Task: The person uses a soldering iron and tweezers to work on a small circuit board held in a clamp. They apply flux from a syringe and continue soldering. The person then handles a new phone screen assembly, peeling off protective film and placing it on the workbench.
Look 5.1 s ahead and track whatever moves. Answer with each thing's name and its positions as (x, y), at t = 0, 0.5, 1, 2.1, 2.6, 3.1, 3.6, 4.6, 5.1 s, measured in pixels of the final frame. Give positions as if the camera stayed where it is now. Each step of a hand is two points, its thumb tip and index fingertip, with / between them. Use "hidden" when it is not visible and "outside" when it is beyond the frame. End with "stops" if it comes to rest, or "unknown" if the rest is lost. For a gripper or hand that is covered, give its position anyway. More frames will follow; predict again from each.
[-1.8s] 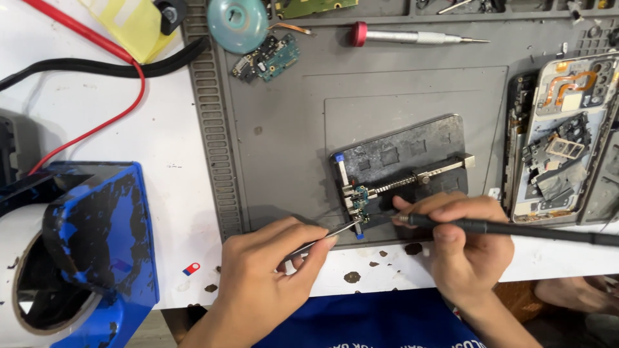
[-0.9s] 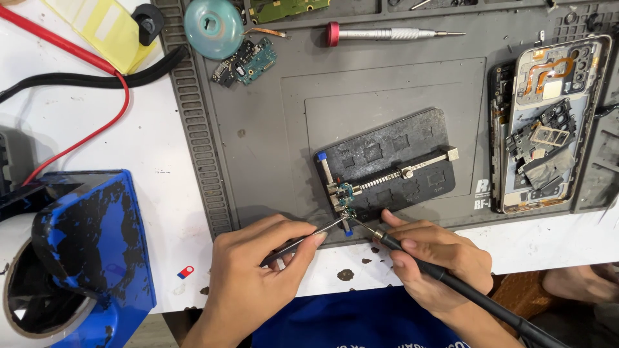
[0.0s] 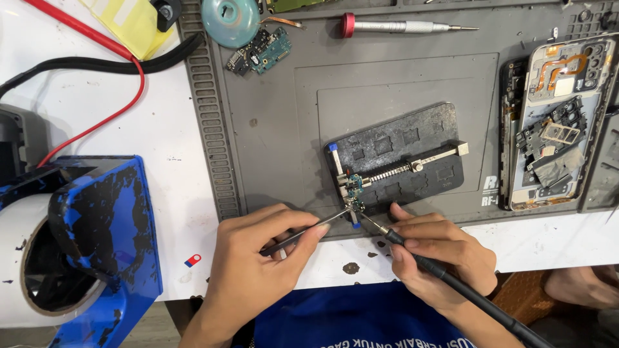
black soldering iron: (447, 277) (451, 274) (449, 274) (453, 275) (460, 268) (477, 280) (548, 274) outside (613, 288)
metal tweezers: (305, 231) (286, 222) (290, 212) (286, 211) (284, 211) (249, 230) (267, 181) (290, 132) (327, 117)
tiny metal board component: hidden (322, 192) (325, 183) (318, 180) (315, 177) (305, 181) (305, 181) (305, 181) hidden
left hand: (323, 225)/(316, 231) (298, 216)/(293, 224) (299, 206)/(297, 213) (294, 208)/(294, 214) (294, 210)/(295, 201) (259, 223)/(259, 225) (275, 188)/(271, 195) (288, 140)/(295, 146) (342, 135)/(340, 117)
right hand: (393, 248)/(411, 249) (402, 248)/(418, 243) (401, 246)/(418, 243) (420, 252)/(431, 251) (432, 249)/(442, 247) (447, 258)/(457, 248) (532, 260)/(530, 242) outside (602, 212)/(611, 207)

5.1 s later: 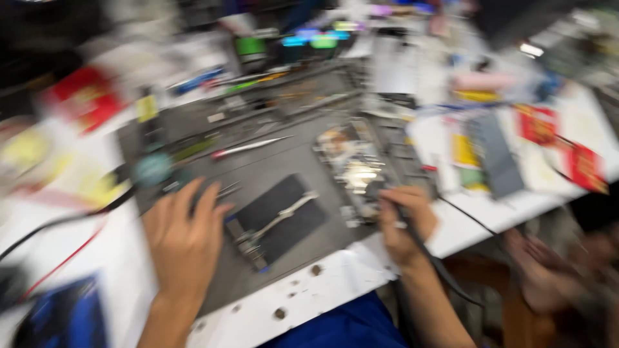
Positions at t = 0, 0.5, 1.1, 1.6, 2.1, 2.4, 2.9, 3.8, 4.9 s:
black soldering iron: (418, 239) (417, 231) (401, 214) (397, 219) (392, 215) (379, 232) (318, 276) (306, 282) (304, 293)
metal tweezers: (215, 197) (200, 189) stops
right hand: (386, 198)/(387, 194) (395, 199)/(391, 194) (387, 196)/(395, 191) (382, 207)/(385, 192) (377, 206)/(388, 193) (360, 223)/(372, 213) (298, 273)/(303, 264) (283, 272)/(288, 264) (280, 276)/(288, 272)

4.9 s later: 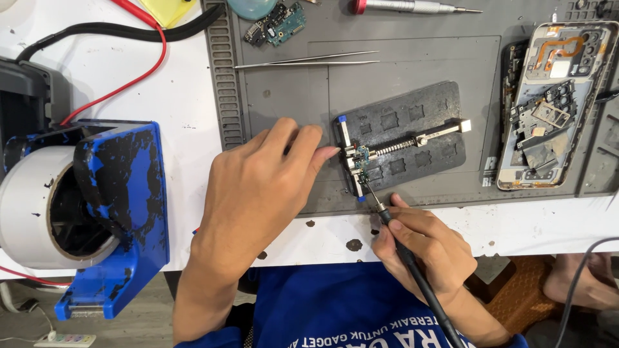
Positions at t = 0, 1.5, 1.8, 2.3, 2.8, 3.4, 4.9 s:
black soldering iron: (411, 263) (408, 259) (408, 258) (408, 257) (409, 255) (412, 251) outside
left hand: (333, 143)/(305, 150) (355, 200)/(361, 113) (353, 200)/(351, 99) (355, 198)/(355, 101) (333, 215)/(345, 94) (342, 232)/(341, 91) (335, 227)/(297, 77)
right hand: (379, 226)/(393, 226) (379, 229)/(396, 226) (380, 227)/(397, 226) (379, 226)/(396, 224) (378, 223)/(394, 222) (379, 218)/(395, 216) (609, 73)/(611, 87)

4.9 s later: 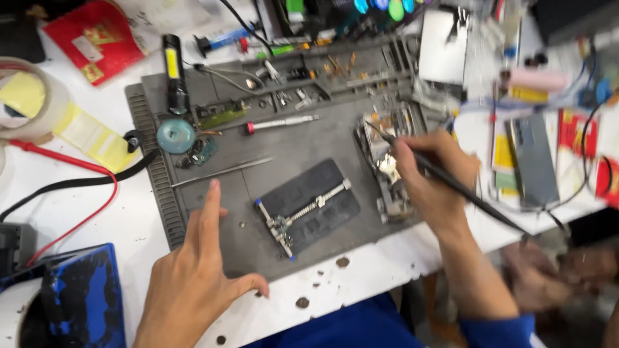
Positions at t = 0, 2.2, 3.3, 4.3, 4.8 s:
black soldering iron: (437, 172) hidden (352, 284) (340, 282) (340, 282)
left hand: (275, 287)/(216, 179) (269, 281)/(202, 199) (291, 260)/(269, 254) (287, 258)/(266, 254) (284, 256)/(265, 254)

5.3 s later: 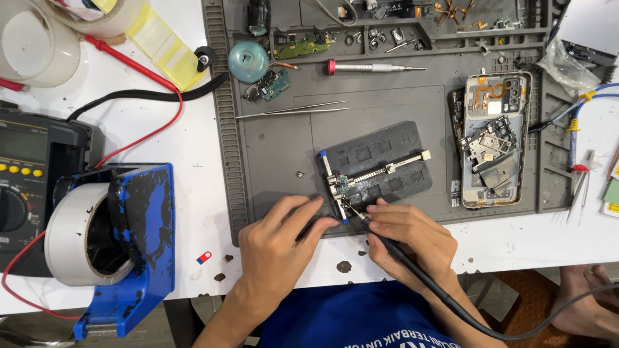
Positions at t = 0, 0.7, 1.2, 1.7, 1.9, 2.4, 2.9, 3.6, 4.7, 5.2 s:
black soldering iron: (399, 253) (399, 250) (397, 249) (397, 247) (399, 248) (405, 243) (419, 230) (414, 238) outside hidden
left hand: (335, 213)/(319, 204) (336, 213)/(320, 205) (352, 226)/(321, 215) (347, 222)/(324, 211) (344, 220)/(326, 210) (349, 223)/(329, 209) (346, 217)/(332, 216) (346, 218)/(332, 215) (357, 223)/(343, 217) unknown
right hand: (367, 234)/(374, 229) (368, 232)/(372, 224) (367, 233)/(372, 226) (367, 232)/(372, 225) (366, 233)/(372, 225) (371, 232)/(374, 224) (379, 218)/(380, 211) (376, 222)/(379, 214) outside unknown

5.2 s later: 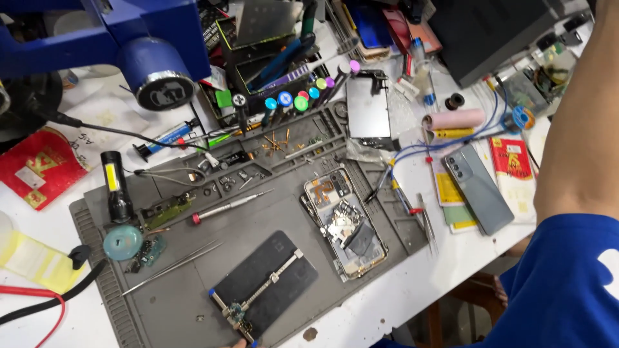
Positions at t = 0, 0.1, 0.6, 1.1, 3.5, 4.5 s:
black soldering iron: hidden hidden hidden (318, 335) (353, 333) hidden

